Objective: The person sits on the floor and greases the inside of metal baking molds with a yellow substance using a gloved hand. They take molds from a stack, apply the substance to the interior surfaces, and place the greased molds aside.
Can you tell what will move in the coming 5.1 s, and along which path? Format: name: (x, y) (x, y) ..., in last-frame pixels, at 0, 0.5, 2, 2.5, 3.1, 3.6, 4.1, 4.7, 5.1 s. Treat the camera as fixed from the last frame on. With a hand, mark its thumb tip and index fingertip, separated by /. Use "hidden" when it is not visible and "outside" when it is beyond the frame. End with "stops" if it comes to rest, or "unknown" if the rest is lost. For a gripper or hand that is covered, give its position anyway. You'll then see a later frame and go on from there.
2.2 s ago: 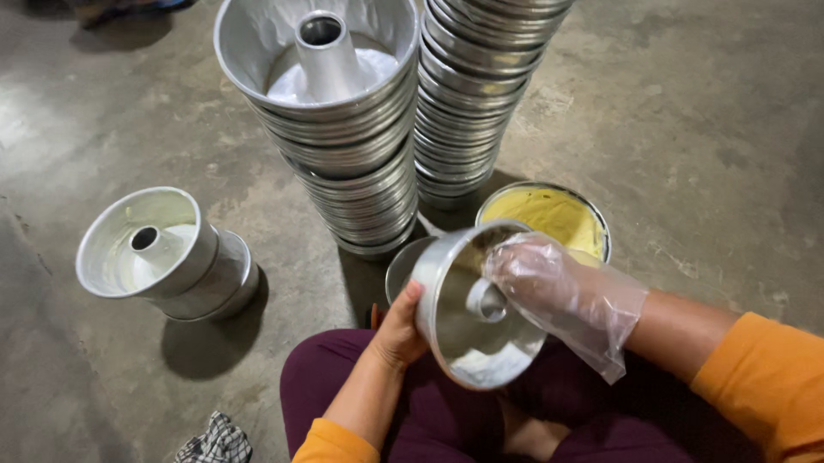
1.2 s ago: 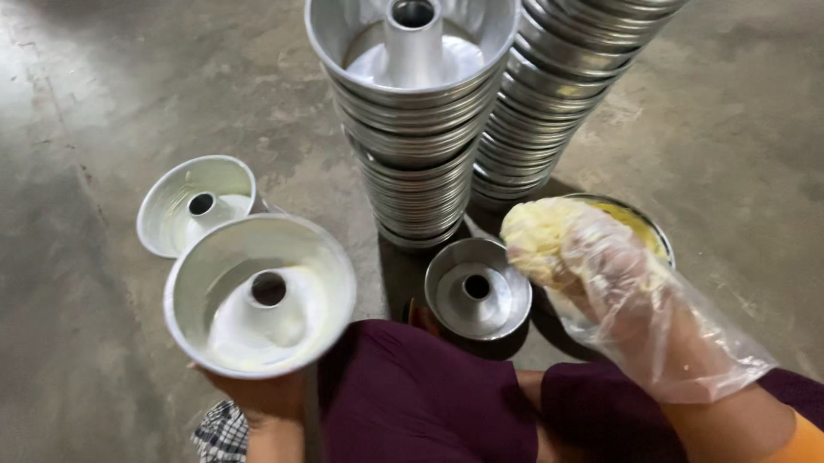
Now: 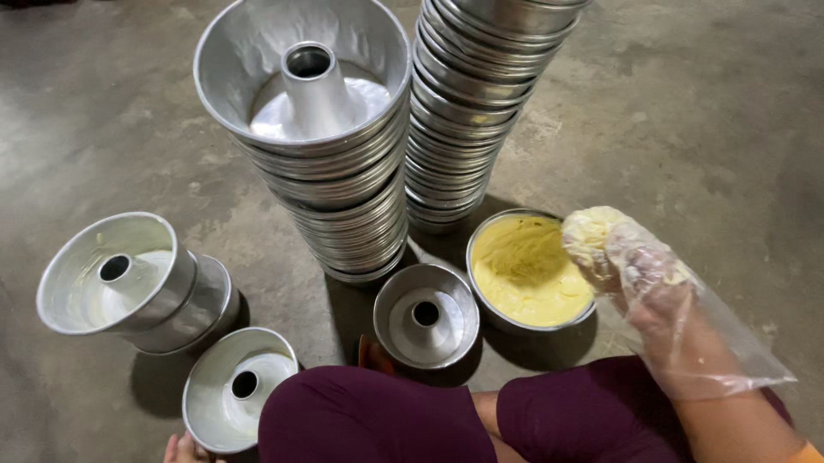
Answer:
aluminum tube cake mold: (426, 316) (426, 316) (451, 310) (521, 305) (518, 312) (503, 320) (492, 328) (509, 333) (523, 328)
left hand: (186, 418)/(184, 411) (190, 408)/(198, 412) (395, 294)/(362, 275) (429, 318)/(435, 301) (412, 324)/(438, 305) (434, 334)/(446, 308) (410, 300)/(438, 292) (458, 338)/(460, 316) (420, 313)/(453, 309)

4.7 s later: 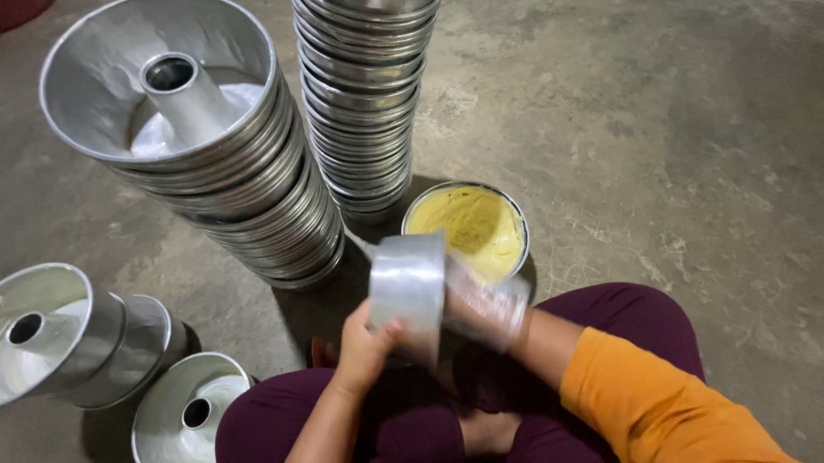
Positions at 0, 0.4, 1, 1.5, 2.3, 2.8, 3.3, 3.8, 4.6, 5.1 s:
aluminum tube cake mold: (408, 296) (404, 291) (408, 303) (419, 293) (441, 284) (410, 288) (398, 283) (431, 314) (266, 299) (153, 401)
left hand: (399, 316)/(404, 296) (358, 301)/(394, 291) (348, 294)/(389, 283) (355, 277)/(395, 271) (422, 318)/(424, 293) (394, 313)/(412, 293) (354, 301)/(389, 285) (355, 291)/(402, 282) (309, 368)/(262, 336) (210, 416)/(162, 388)

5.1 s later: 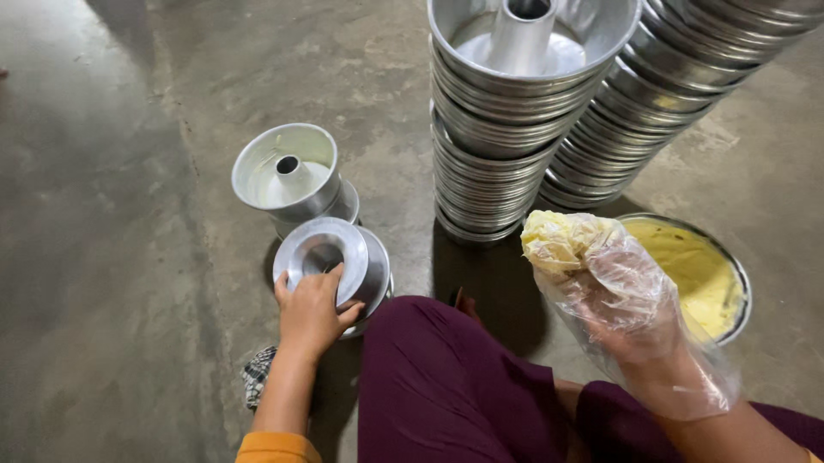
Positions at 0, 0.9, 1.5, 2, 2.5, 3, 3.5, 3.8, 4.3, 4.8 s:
aluminum tube cake mold: (330, 271) (334, 288) stops
short stack of nested aluminum molds: (518, 98) (518, 98) (493, 84) (460, 38) (508, 291) (515, 301) (576, 315) (593, 316) (588, 306) (583, 302)
aluminum tube cake mold: (529, 18) (529, 18) (499, 9) outside (504, 284) (518, 297) (579, 310) (596, 310) (592, 300) (584, 297)
left hand: (354, 306)/(335, 264) (400, 205)/(385, 180) (441, 22)/(399, 16) (382, 55)/(385, 56) (433, 238)/(443, 229) (468, 271)/(464, 279) (520, 272)/(525, 262) (537, 270)/(526, 256) (569, 299)/(565, 270) (592, 368)/(592, 362)
right hand: (592, 261)/(567, 232) (689, 282)/(693, 243) outside/(803, 243) outside outside outside outside/(819, 236) (804, 286)/(812, 259) outside/(817, 258) outside/(810, 259)

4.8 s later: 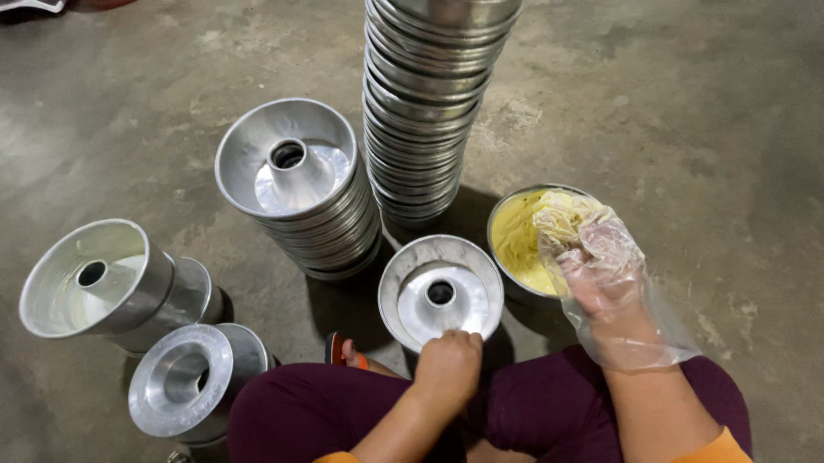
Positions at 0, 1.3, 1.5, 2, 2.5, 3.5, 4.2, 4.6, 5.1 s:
short stack of nested aluminum molds: (440, 300) (437, 328) stops
aluminum tube cake mold: (440, 295) (439, 310) (434, 312) (449, 303) (430, 290) (415, 304) (431, 316) (464, 310) (408, 314)
left hand: (467, 355)/(465, 349) (414, 372)/(420, 370) (415, 370)/(420, 365) (424, 350)/(410, 330) (394, 343)/(410, 307) (349, 318)/(388, 301) (341, 321)/(408, 303) (426, 371)/(426, 324) (387, 344)/(399, 310)
right hand: (596, 226)/(581, 208) (528, 269)/(525, 247) (482, 305)/(467, 305) (466, 313)/(458, 305) (432, 354)/(427, 341) (413, 346)/(405, 318) (412, 351)/(404, 318) (417, 358)/(403, 315) (421, 314)/(414, 286)

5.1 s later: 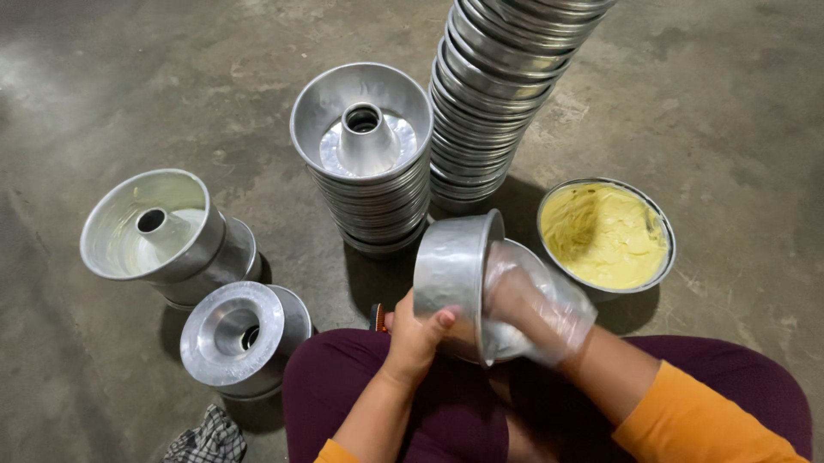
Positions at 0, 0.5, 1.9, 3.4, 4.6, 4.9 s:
short stack of nested aluminum molds: (515, 289) (515, 289) (515, 289) (515, 289) (480, 298) (495, 295)
aluminum tube cake mold: (460, 288) (464, 278) (476, 277) (255, 297) (196, 323) (196, 323)
left hand: (449, 311)/(451, 284) (400, 286)/(447, 272) (409, 295)/(449, 283) (204, 407)/(230, 355) (452, 291)/(440, 267) (444, 257)/(438, 247)
right hand: (464, 292)/(459, 265) (462, 340)/(462, 334) (519, 289)/(511, 275) (278, 303)/(265, 304) (573, 219)/(566, 205) (571, 250)/(571, 247)

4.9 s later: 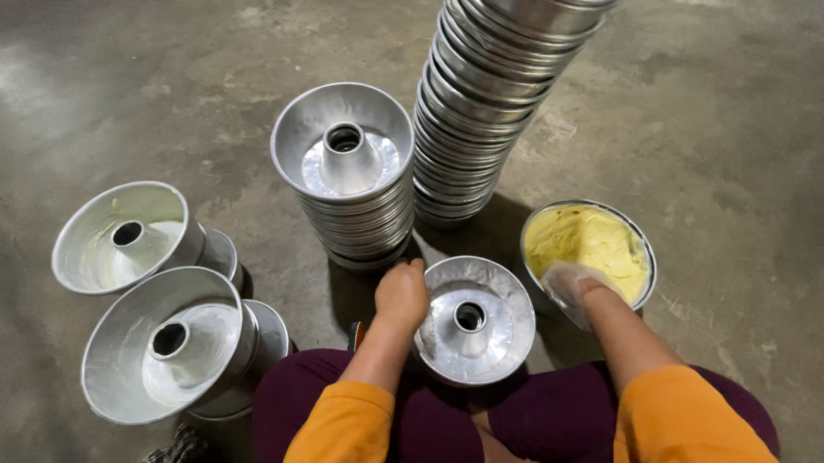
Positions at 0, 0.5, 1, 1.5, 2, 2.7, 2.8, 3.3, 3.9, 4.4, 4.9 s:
short stack of nested aluminum molds: (472, 320) (474, 327) (483, 336) (485, 330) (477, 326) (476, 324) (479, 324) (477, 327) (482, 328) stops
left hand: (427, 278)/(421, 267) (424, 290)/(418, 285) (422, 323)/(416, 322) (434, 319)/(423, 315) (480, 341)/(478, 324) (474, 334)/(475, 332) (476, 336)/(477, 333) (471, 346)/(472, 340) (443, 310)/(431, 286) (429, 302)/(420, 295) (429, 305)/(427, 289)
right hand: (554, 272)/(555, 269) (579, 247)/(573, 245) (556, 309)/(549, 292) (562, 292)/(553, 284) (633, 266)/(609, 255) (638, 272)/(619, 260) (636, 272)/(619, 260) (637, 270)/(616, 259) (560, 281)/(558, 276) (563, 297)/(562, 294) (600, 310)/(600, 304)

